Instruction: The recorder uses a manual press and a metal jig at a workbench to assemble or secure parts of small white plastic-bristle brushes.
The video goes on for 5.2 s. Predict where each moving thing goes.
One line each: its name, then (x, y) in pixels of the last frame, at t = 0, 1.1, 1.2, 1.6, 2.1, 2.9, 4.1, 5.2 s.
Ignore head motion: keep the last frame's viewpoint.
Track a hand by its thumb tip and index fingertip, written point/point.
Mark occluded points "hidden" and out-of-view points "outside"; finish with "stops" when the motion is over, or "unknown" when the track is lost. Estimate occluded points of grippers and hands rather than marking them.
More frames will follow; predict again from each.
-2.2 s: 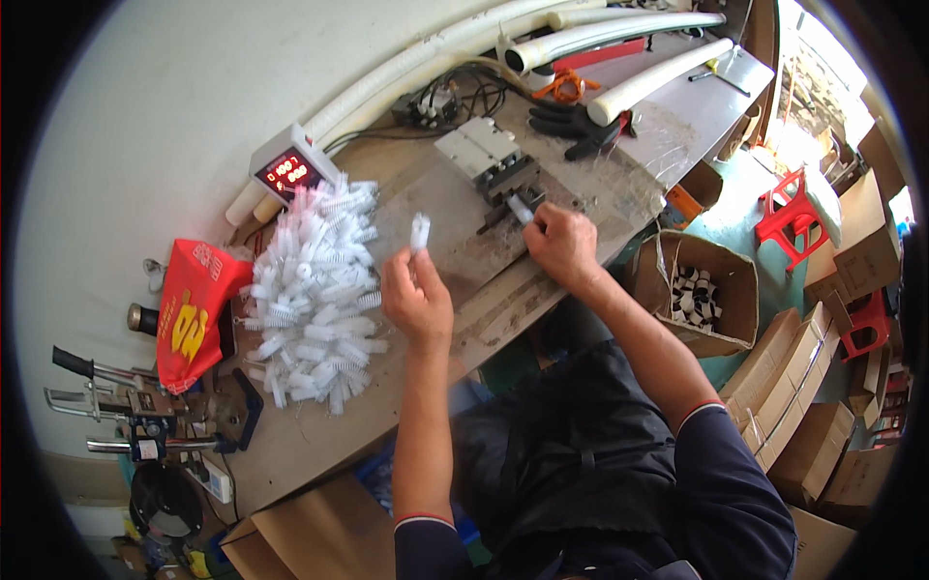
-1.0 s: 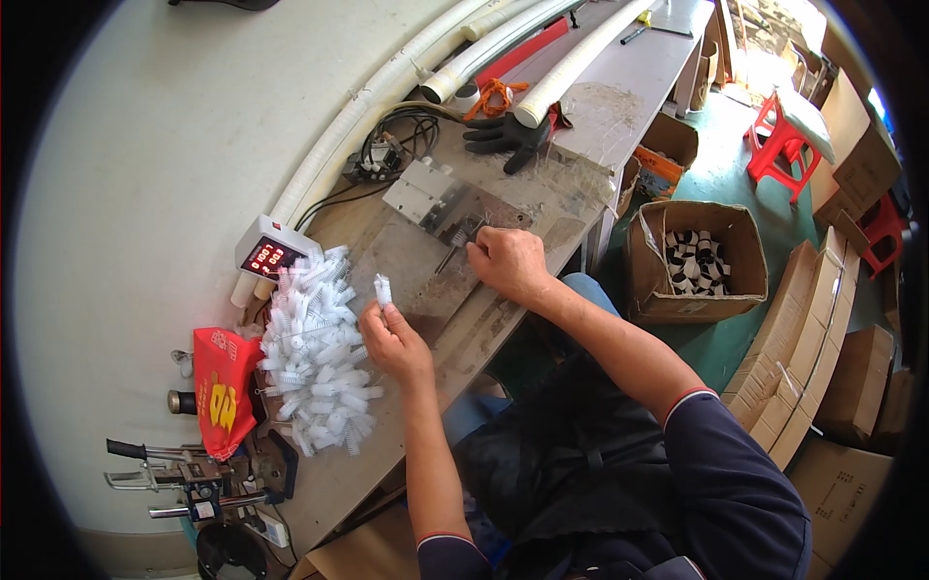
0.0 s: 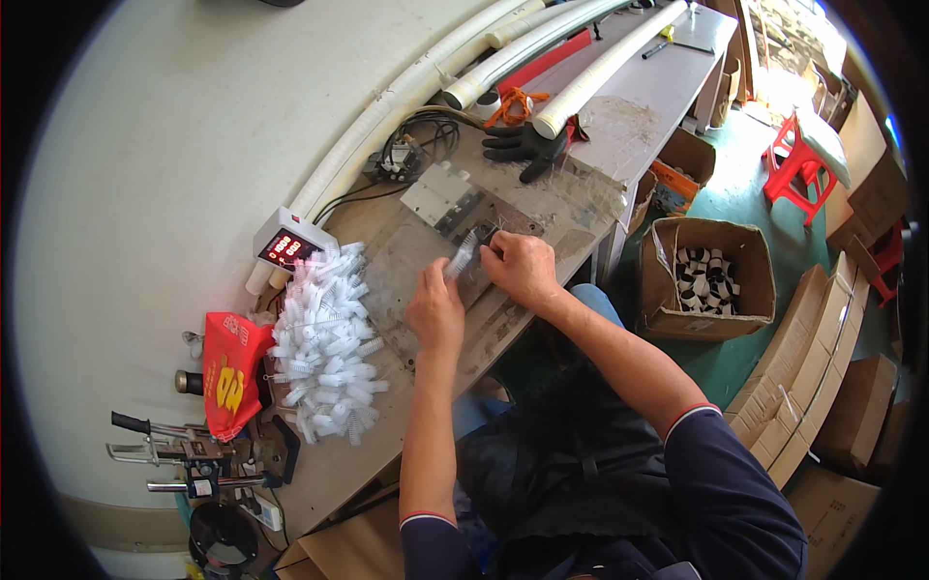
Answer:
small white bristle brush: (460, 260) (351, 431) (348, 432) (357, 414) (355, 413) (360, 403) (384, 323) (444, 280)
small white bristle brush: hidden hidden hidden hidden (439, 326) (487, 254) (491, 240) (469, 260)
left hand: (454, 276)/(443, 265) (356, 417)/(353, 408) (354, 419)/(352, 410) (359, 406)/(357, 399) (361, 404)/(361, 395) (368, 390)/(367, 381) (396, 326)/(395, 316) (440, 308)/(433, 302)
right hand: (485, 250)/(498, 254) (417, 348)/(421, 341) (396, 369)/(398, 357) (379, 351)/(384, 345) (437, 318)/(435, 315) (507, 268)/(514, 268) (487, 249)/(503, 252) (488, 251)/(488, 241)

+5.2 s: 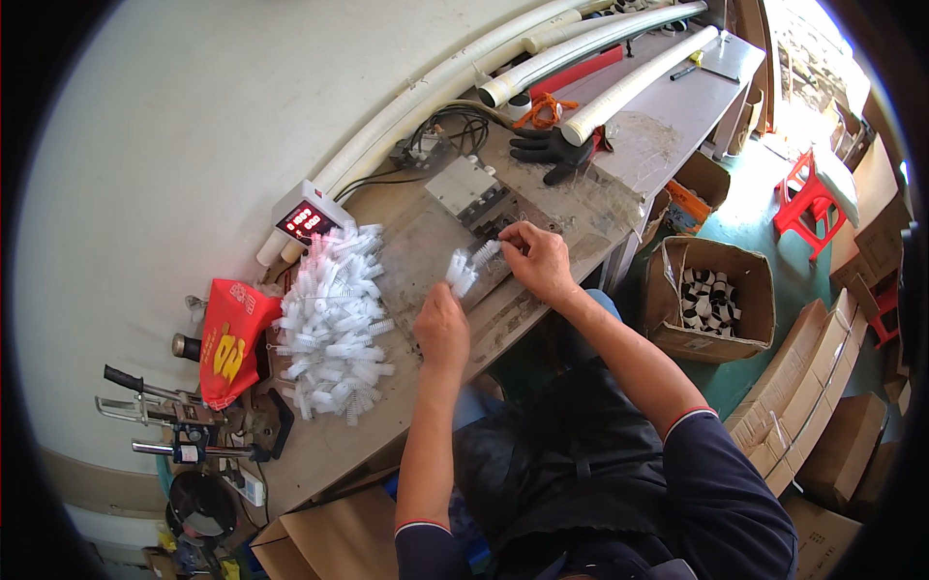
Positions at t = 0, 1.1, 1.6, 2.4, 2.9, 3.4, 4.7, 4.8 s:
small white bristle brush: (459, 270) (477, 316) (351, 451) hidden hidden hidden hidden hidden
small white bristle brush: (486, 252) (470, 300) hidden hidden hidden hidden hidden hidden
bunch of white bristle brushes: hidden hidden hidden (350, 377) (387, 295) (407, 305) (416, 288) (419, 275)
small bunch of white bristle brushes: hidden hidden hidden (394, 327) (403, 300) (440, 282) (472, 279) (478, 278)
left hand: (452, 297)/(446, 290) (455, 324)/(452, 315) (358, 449)/(355, 442) (350, 387)/(330, 375) (407, 324)/(388, 308) (422, 309)/(435, 305) (430, 284)/(442, 275) (433, 279)/(445, 272)
right hand: (506, 246)/(506, 237) (478, 278)/(473, 276) (382, 379)/(374, 352) (409, 328)/(409, 322) (413, 310)/(414, 303) (431, 302)/(425, 305) (476, 300)/(470, 293) (480, 300)/(473, 293)

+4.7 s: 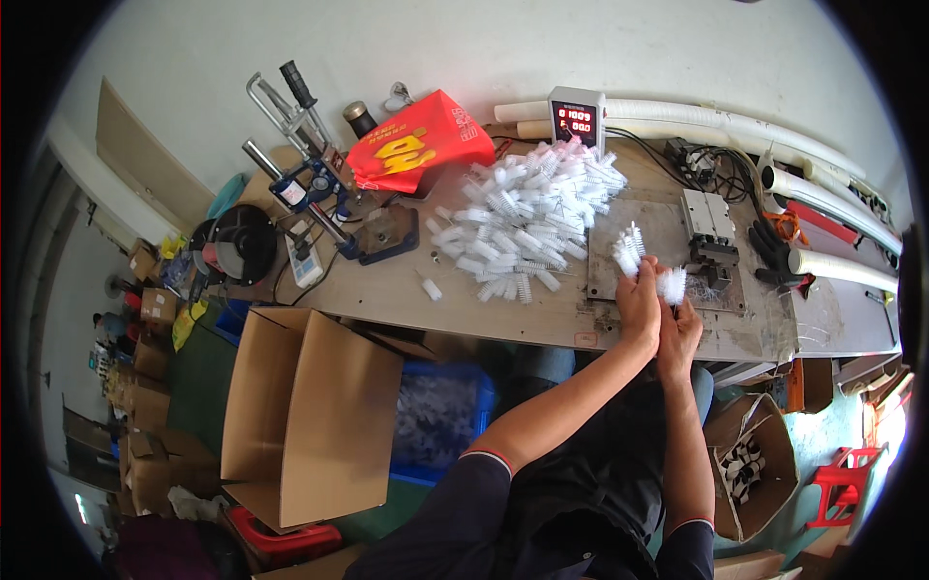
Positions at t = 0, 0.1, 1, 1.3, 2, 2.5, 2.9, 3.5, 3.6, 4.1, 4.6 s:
bunch of white bristle brushes: (629, 251) (643, 245) (633, 218) (644, 212) (654, 222) (655, 221) (661, 224) (683, 247) (690, 254) (700, 273) (681, 259)
small bunch of white bristle brushes: (671, 286) (673, 290) (723, 302) (729, 293) (732, 290) (734, 291) (740, 292) (738, 288) (745, 292) stops
left hand: (643, 259)/(654, 262) (652, 258)/(661, 262) (645, 229)/(652, 232) (650, 227)/(652, 221) (655, 233)/(653, 232) (656, 232)/(656, 228) (655, 239)/(654, 229) (668, 256)/(668, 246) (673, 263)/(674, 252) (682, 276)/(683, 265) (669, 270)/(675, 262)
right hand: (660, 302)/(659, 293) (660, 305)/(658, 295) (704, 318)/(707, 314) (713, 306)/(716, 309) (716, 300)/(719, 305) (716, 301)/(720, 301) (719, 306)/(723, 305) (721, 300)/(722, 305) (724, 298)/(724, 304) (730, 297)/(721, 305) (726, 299)/(720, 293)

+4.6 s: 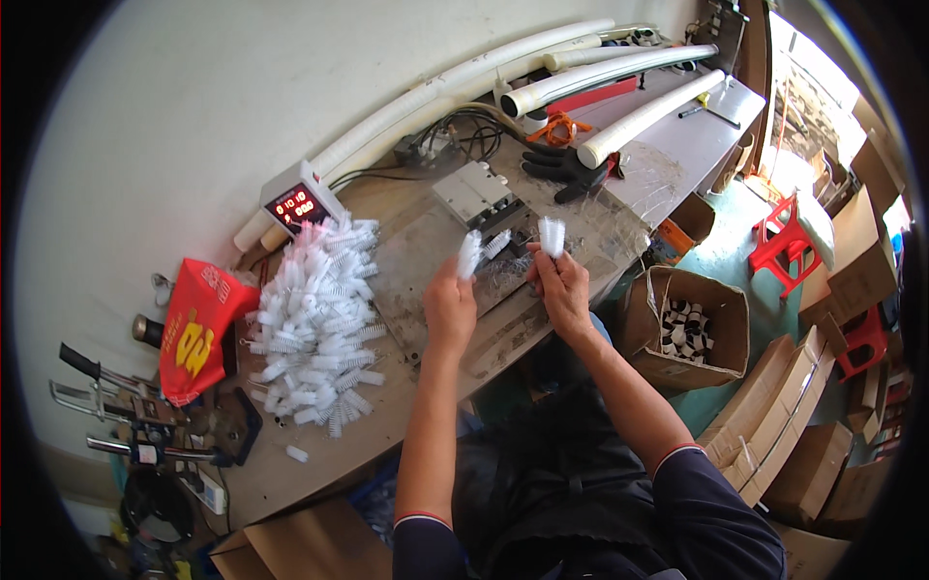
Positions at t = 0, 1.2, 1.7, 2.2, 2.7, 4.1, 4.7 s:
bunch of white bristle brushes: (470, 254) (507, 290) (434, 258) (443, 253) (449, 252) (484, 258) (511, 273)
small bunch of white bristle brushes: (552, 236) (549, 237) (502, 256) (519, 266) (532, 254) (537, 246) (546, 239)
left hand: (467, 272)/(467, 262) (485, 296)/(497, 275) (458, 264)/(462, 259) (462, 259)/(468, 267) (467, 259)/(459, 256) (472, 272)/(471, 265) (488, 283)/(487, 269)
right hand: (539, 254)/(531, 250) (527, 260)/(520, 261) (500, 276)/(507, 282) (510, 281)/(510, 298) (525, 274)/(532, 286) (536, 266)/(530, 259) (550, 258)/(543, 275)

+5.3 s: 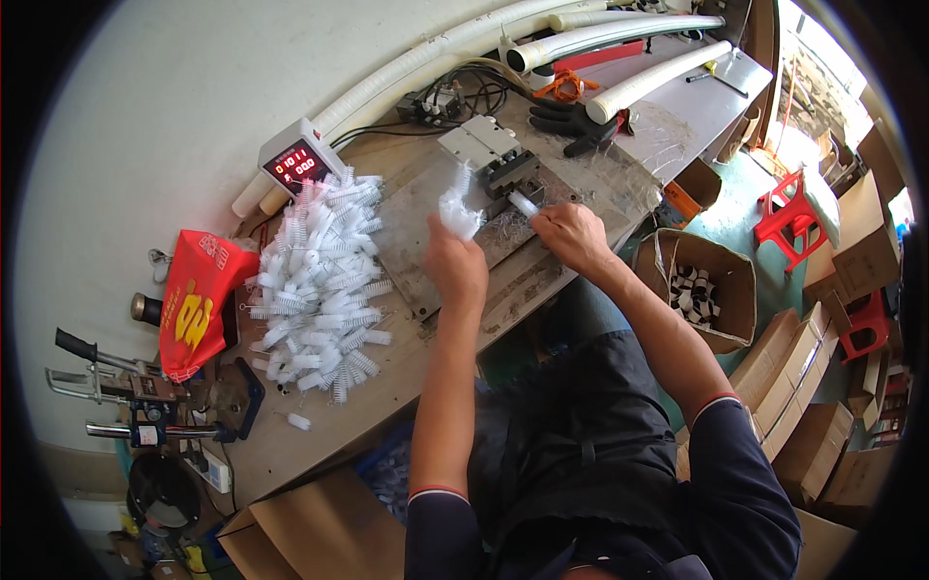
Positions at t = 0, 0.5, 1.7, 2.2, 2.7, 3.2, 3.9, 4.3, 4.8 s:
bunch of white bristle brushes: (460, 212) (456, 215) (456, 214) (456, 213) (480, 213) (495, 213) (487, 225) (497, 228) (480, 245)
left hand: (460, 230)/(447, 211) (455, 231)/(443, 211) (453, 237)/(441, 209) (454, 235)/(442, 207) (469, 230)/(466, 213) (476, 230)/(479, 211) (471, 233)/(476, 218) (476, 239)/(480, 217) (469, 255)/(465, 238)
right hand: (538, 220)/(546, 234) (533, 217)/(543, 229) (524, 197)/(538, 219) (525, 193)/(541, 219) (538, 185)/(545, 213) (543, 184)/(546, 209) (532, 205)/(531, 199) (536, 207)/(537, 207) (533, 197)/(526, 211)

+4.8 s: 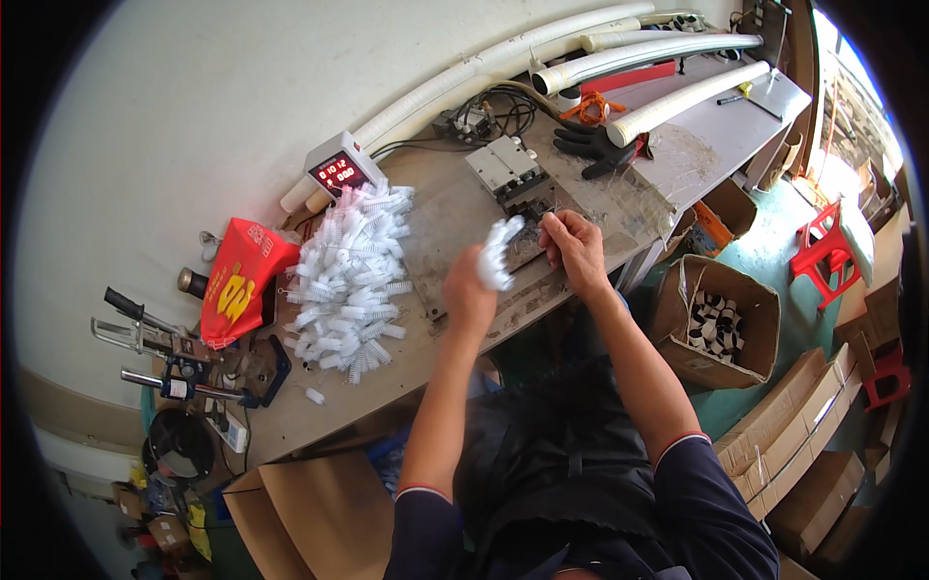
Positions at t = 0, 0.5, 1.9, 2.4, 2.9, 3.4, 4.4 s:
bunch of white bristle brushes: (496, 257) (256, 507) hidden hidden hidden hidden hidden
bunch of white bristle brushes: hidden hidden (344, 338) (338, 328) (310, 299) (313, 278) (256, 293)
small white bristle brush: hidden hidden hidden hidden hidden (405, 253) (459, 237)
left hand: (485, 265)/(483, 250) (262, 507)/(261, 503) (353, 349)/(342, 335) (348, 342)/(334, 326) (328, 312)/(312, 294) (334, 299)/(325, 277) (261, 305)/(250, 299)
right hand: (547, 217)/(541, 229) (547, 221)/(545, 230) (545, 224)/(545, 234) (542, 225)/(542, 236) (542, 227)/(541, 235) (411, 258)/(405, 245) (471, 258)/(471, 256)

